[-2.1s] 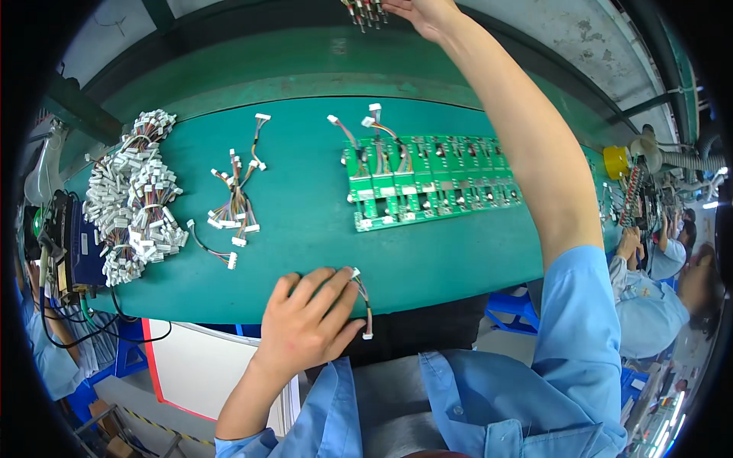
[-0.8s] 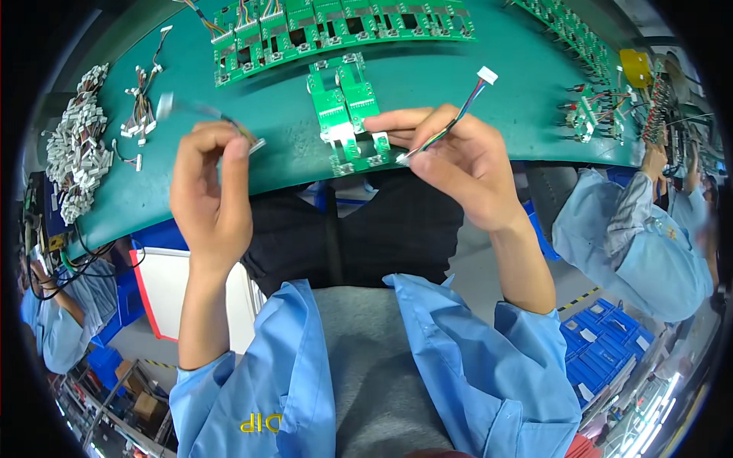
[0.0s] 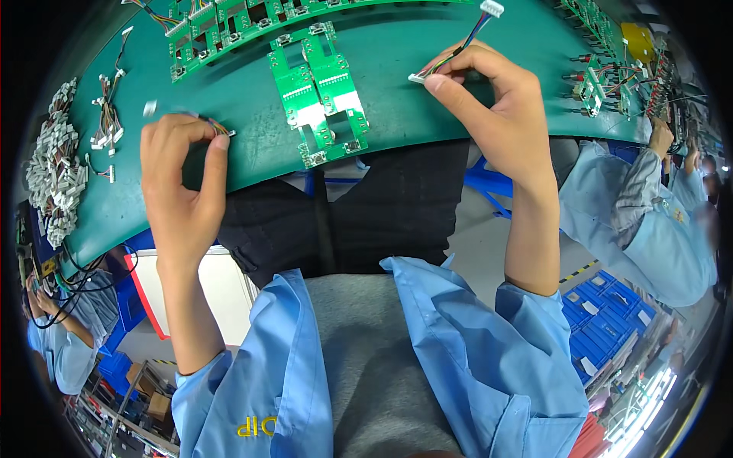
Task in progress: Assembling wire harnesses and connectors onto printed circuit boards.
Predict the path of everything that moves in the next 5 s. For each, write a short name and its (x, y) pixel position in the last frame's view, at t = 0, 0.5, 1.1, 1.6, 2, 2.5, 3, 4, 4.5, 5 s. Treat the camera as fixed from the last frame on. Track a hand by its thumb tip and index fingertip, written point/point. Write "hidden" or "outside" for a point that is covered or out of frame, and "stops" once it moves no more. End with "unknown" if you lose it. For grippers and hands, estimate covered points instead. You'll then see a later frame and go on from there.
small green twin circuit board: (318, 95) (318, 95) (318, 95) (318, 95) (318, 95) (318, 95) (318, 95) (318, 95) (340, 98) (330, 99)
multicolored wire harness with white connectors: (192, 114) (211, 77) (282, 52) (294, 58) (298, 64) (284, 66) (303, 76) (303, 63) (295, 69) (286, 76)
multicolored wire harness with white connectors: (460, 48) (357, 30) (338, 45) (334, 55) (330, 59) (323, 63) (327, 67) (362, 56) (351, 62) (333, 66)
left hand: (218, 142)/(216, 136) (255, 124)/(248, 122) (290, 87)/(283, 90) (294, 85)/(285, 83) (299, 89)/(290, 83) (294, 100)/(285, 86) (296, 91)/(287, 88) (305, 103)/(298, 83) (308, 85)/(302, 77) (299, 84)/(287, 85)
right hand: (428, 86)/(436, 85) (361, 69)/(360, 57) (351, 76)/(358, 66) (359, 79)/(362, 65) (364, 74)/(365, 66) (373, 71)/(370, 63) (387, 82)/(383, 69) (359, 85)/(358, 78) (400, 79)/(389, 64) (389, 74)/(379, 71)

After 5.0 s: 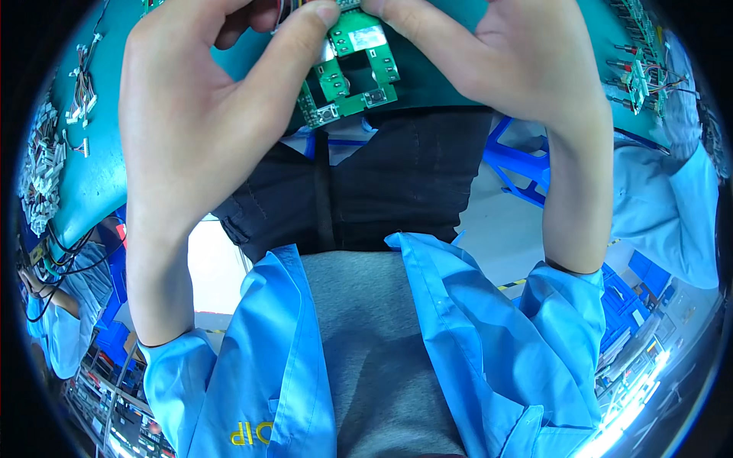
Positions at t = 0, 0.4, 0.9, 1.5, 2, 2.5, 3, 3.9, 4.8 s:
small green twin circuit board: (341, 46) (337, 47) (345, 45) (348, 43) (343, 32) (339, 42) (345, 48) (351, 40) (330, 33)
multicolored wire harness with white connectors: (286, 11) (284, 6) (301, 3) (321, 1) outside outside (320, 11) hidden hidden
multicolored wire harness with white connectors: (348, 5) (341, 4) outside outside outside outside hidden hidden hidden
left hand: (303, 23)/(286, 22) (301, 18)/(293, 13) (295, 27)/(289, 13) (292, 28)/(291, 23) (289, 15)/(288, 8) (302, 30)/(299, 13) (298, 21)/(283, 8) (242, 13)/outside (306, 67)/(303, 54)
right hand: (419, 21)/(408, 14) (407, 27)/(395, 10) (407, 34)/(394, 19) (374, 29)/(362, 18) (395, 5)/outside (374, 22)/(370, 9) (372, 40)/(366, 30) (376, 19)/outside outside

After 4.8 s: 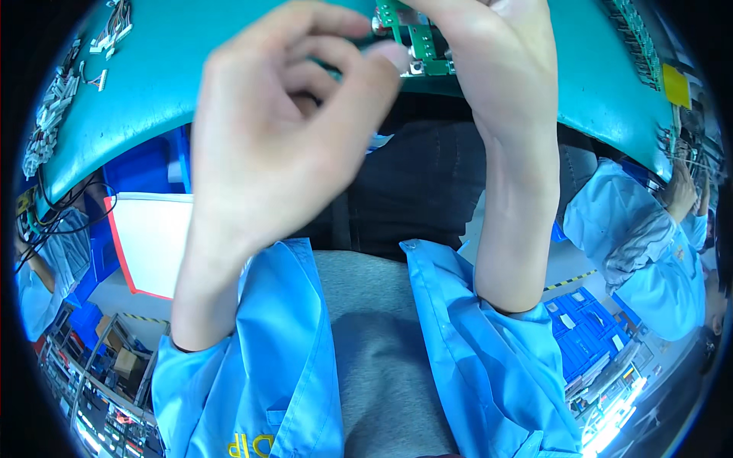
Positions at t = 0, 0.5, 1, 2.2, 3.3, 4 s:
small green twin circuit board: (412, 32) (443, 54) (470, 91) (540, 242) (518, 207) (537, 234)
multicolored wire harness with white connectors: hidden hidden hidden (599, 167) (534, 88) (574, 98)
left hand: (393, 56)/(383, 43) (441, 104)/(427, 87) (423, 86)/(436, 62) (392, 173)/(538, 249) (443, 201)/(482, 190) (458, 231)/(519, 221)
right hand: outside (401, 20)/outside (442, 113)/(482, 22) (554, 286)/(576, 113) (546, 271)/(504, 79) (552, 293)/(520, 87)

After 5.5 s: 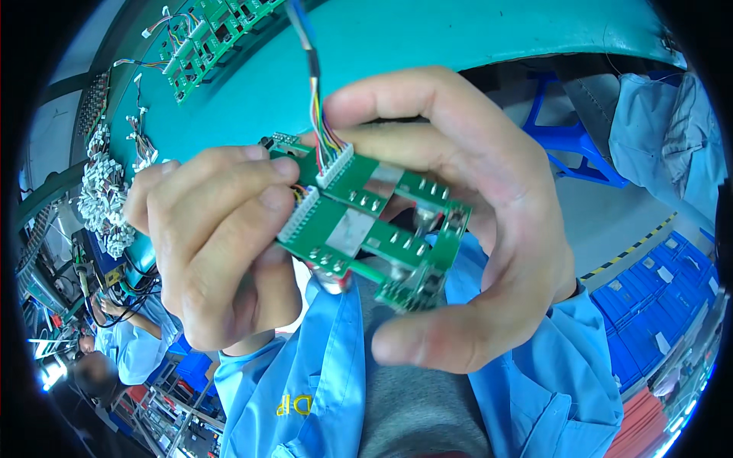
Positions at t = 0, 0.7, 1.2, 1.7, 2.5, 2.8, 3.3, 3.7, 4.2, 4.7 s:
small green twin circuit board: (361, 218) (341, 229) (342, 224) hidden (624, 9) stops
multicolored wire harness with white connectors: (300, 200) (271, 230) hidden hidden hidden hidden hidden hidden hidden hidden
multicolored wire harness with white connectors: (313, 69) (214, 101) (257, 100) outside hidden hidden hidden hidden hidden hidden
small green twin circuit board: hidden hidden hidden hidden hidden hidden (195, 11) (215, 156) (235, 114) (165, 171)
left hand: (271, 241)/(279, 189) (300, 239)/(286, 193) (298, 239)/(301, 201) (242, 136)/(235, 125) unknown
right hand: (376, 346)/(324, 112) (360, 367)/(326, 113) (345, 322)/(343, 94) unknown

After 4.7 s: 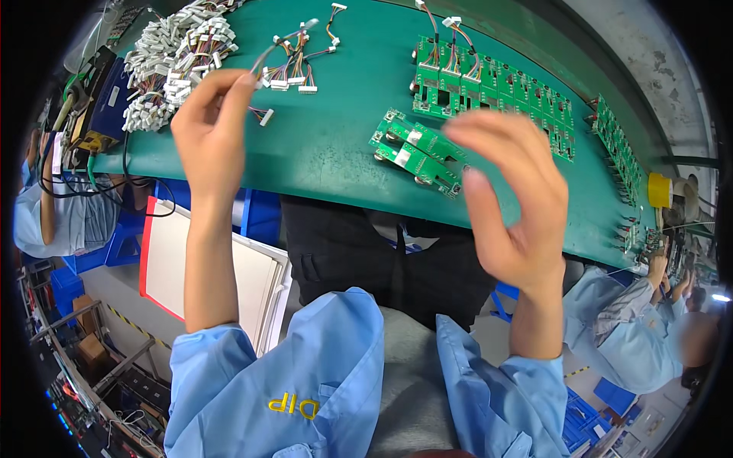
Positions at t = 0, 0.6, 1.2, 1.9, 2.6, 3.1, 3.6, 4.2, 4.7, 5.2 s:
small green twin circuit board: (419, 155) (419, 155) (419, 155) (419, 155) (413, 150) (447, 175) stops
multicolored wire harness with white connectors: (277, 44) (231, 164) (397, 137) (372, 127) (334, 108) (413, 144) (453, 164) (457, 163) (456, 161) (451, 149)
multicolored wire harness with white connectors: hidden (319, 52) (517, 125) (499, 159) (524, 201) (527, 155) (470, 169) (506, 179) (530, 187) hidden
left hand: (260, 85)/(262, 82) (254, 203)/(256, 186) (398, 182)/(392, 171) (374, 165)/(372, 156) (338, 146)/(339, 141) (411, 191)/(412, 180) (436, 154)/(437, 151) (436, 152)/(438, 148) (434, 151)/(439, 150) (439, 163)/(445, 154)
right hand: (457, 177)/(450, 130) (338, 61)/(354, 44) (496, 153)/(495, 158) (484, 189)/(488, 185) (478, 222)/(484, 211) (493, 171)/(502, 173) (486, 183)/(493, 181) (511, 179)/(515, 177) (545, 203)/(546, 195) (561, 184)/(558, 181)

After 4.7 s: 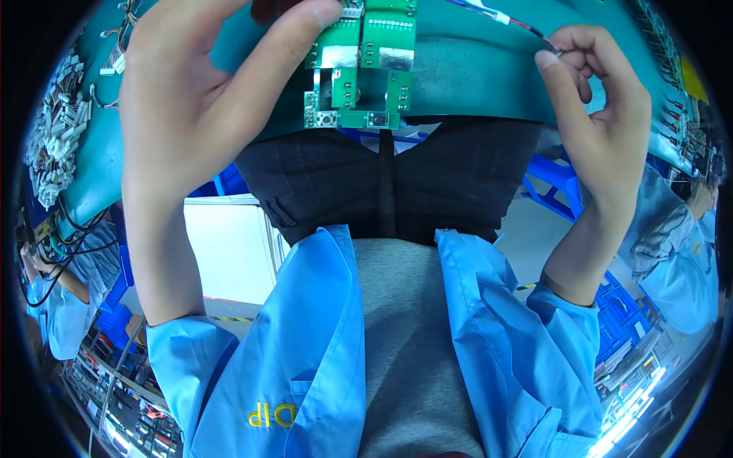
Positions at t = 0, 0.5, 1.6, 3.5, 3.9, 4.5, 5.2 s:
multicolored wire harness with white connectors: (350, 9) outside (350, 10) outside outside outside outside
multicolored wire harness with white connectors: (527, 27) hidden (575, 4) (437, 72) (441, 58) (435, 111) (461, 62)
left hand: (302, 14)/(303, 8) (317, 26)/(317, 8) (313, 20)/(309, 15) (326, 47)/(326, 39) unknown
right hand: (562, 52)/(559, 39) (586, 10)/(577, 3) (469, 37)/(468, 35) (416, 48)/(426, 40) (422, 47)/(424, 31) (425, 57)/(423, 43) (415, 50)/(419, 26)

